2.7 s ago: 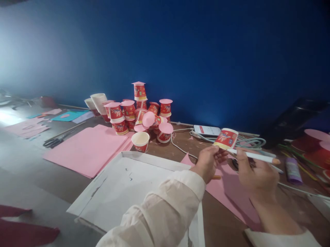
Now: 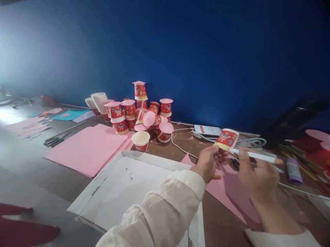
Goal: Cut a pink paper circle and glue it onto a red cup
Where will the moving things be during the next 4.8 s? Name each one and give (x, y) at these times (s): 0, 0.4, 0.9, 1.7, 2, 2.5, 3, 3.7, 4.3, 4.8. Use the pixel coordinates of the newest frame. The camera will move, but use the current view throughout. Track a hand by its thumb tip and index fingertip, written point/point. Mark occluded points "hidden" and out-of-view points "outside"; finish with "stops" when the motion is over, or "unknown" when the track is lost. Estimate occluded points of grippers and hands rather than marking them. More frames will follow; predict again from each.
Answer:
red paper cup with yellow rim: (227, 139) (228, 139) (229, 140) (228, 141) (227, 138) (233, 140) (234, 139) (230, 139) stops
white marker with orange end: (256, 156) (258, 155) (257, 156) (257, 156) (263, 159) (255, 158) (255, 158) (256, 157) (248, 156) (249, 156)
left hand: (218, 147)/(222, 147) (218, 147)/(221, 147) (218, 146)/(222, 147) (215, 145)/(220, 147) (212, 144)/(217, 145) (216, 145)/(220, 146) (230, 147)/(230, 148) (229, 145)/(226, 148) stops
right hand: (241, 151)/(237, 149) (243, 151)/(239, 150) (242, 151)/(238, 150) (242, 151)/(239, 150) (249, 150)/(248, 145) (234, 154)/(238, 152) unknown

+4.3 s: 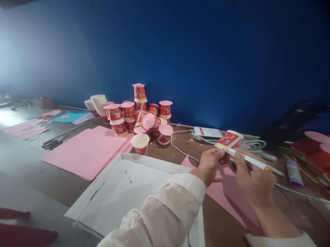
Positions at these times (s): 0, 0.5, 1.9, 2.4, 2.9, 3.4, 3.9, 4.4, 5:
white marker with orange end: (249, 158) (249, 158) (253, 158) (254, 159) (256, 158) (255, 158) (256, 158) (262, 160) (254, 158)
right hand: (238, 154)/(233, 150) (237, 153)/(233, 151) (239, 153)/(236, 151) (239, 153)/(236, 151) (242, 153)/(239, 150) (241, 154)/(237, 150) (240, 154)/(237, 150) (247, 152)/(242, 149) (240, 154)/(236, 151)

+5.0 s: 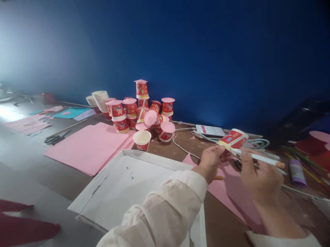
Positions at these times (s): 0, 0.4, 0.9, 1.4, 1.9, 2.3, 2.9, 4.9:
left hand: (229, 144)/(227, 148) (227, 144)/(227, 148) (221, 143)/(222, 146) (224, 145)/(225, 148) (224, 146)/(226, 148) (223, 145)/(225, 147) (222, 146)/(225, 147) (231, 142)/(227, 148)

